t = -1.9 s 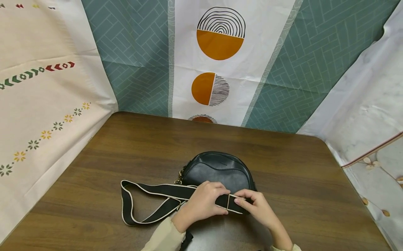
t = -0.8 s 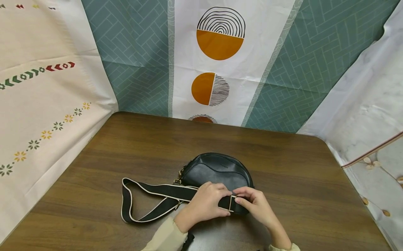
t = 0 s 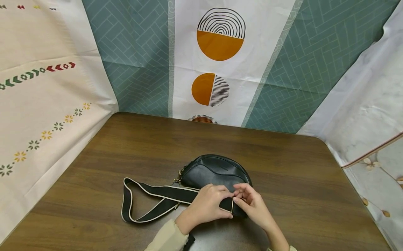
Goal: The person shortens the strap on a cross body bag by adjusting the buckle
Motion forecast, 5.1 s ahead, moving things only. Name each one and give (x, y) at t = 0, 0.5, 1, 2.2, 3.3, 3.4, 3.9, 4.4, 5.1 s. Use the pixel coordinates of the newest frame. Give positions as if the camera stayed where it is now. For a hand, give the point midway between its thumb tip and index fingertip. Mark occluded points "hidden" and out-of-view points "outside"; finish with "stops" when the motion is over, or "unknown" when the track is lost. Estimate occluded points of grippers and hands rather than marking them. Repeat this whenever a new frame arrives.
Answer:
left hand: (232, 207) (227, 206) (222, 208) (210, 200) (191, 198) (190, 198) (190, 197) (190, 197) (195, 200)
right hand: (232, 194) (226, 205) (225, 208) (227, 208) stops

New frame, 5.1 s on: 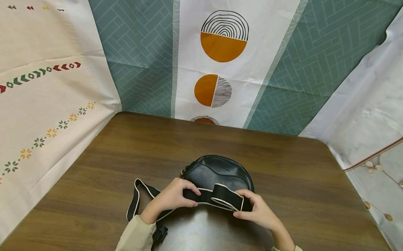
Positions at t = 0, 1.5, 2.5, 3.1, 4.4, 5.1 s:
left hand: (197, 200) (182, 196) (164, 194) (155, 193) (155, 188) (167, 195)
right hand: (231, 206) (240, 206) (245, 206) (247, 205) (256, 214) (266, 222)

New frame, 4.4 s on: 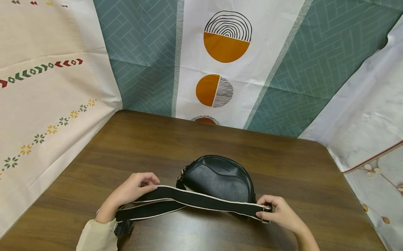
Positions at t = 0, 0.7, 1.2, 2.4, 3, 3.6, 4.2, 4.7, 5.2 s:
left hand: (156, 187) (167, 194) (179, 196) (187, 206) (186, 206) (185, 204) (184, 203) (181, 203) (172, 194)
right hand: (256, 214) (266, 222) (266, 223) (258, 225) (255, 224) (263, 213) (272, 206) (268, 214) (278, 209)

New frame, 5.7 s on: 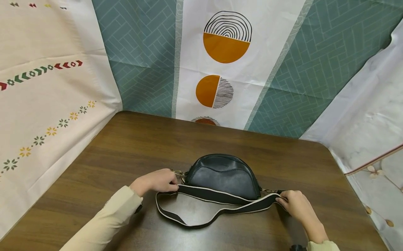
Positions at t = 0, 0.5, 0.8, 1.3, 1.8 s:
left hand: (169, 188) (165, 180) (164, 181) (163, 181) (162, 191)
right hand: (278, 202) (282, 198) (287, 203) (287, 213) (289, 219)

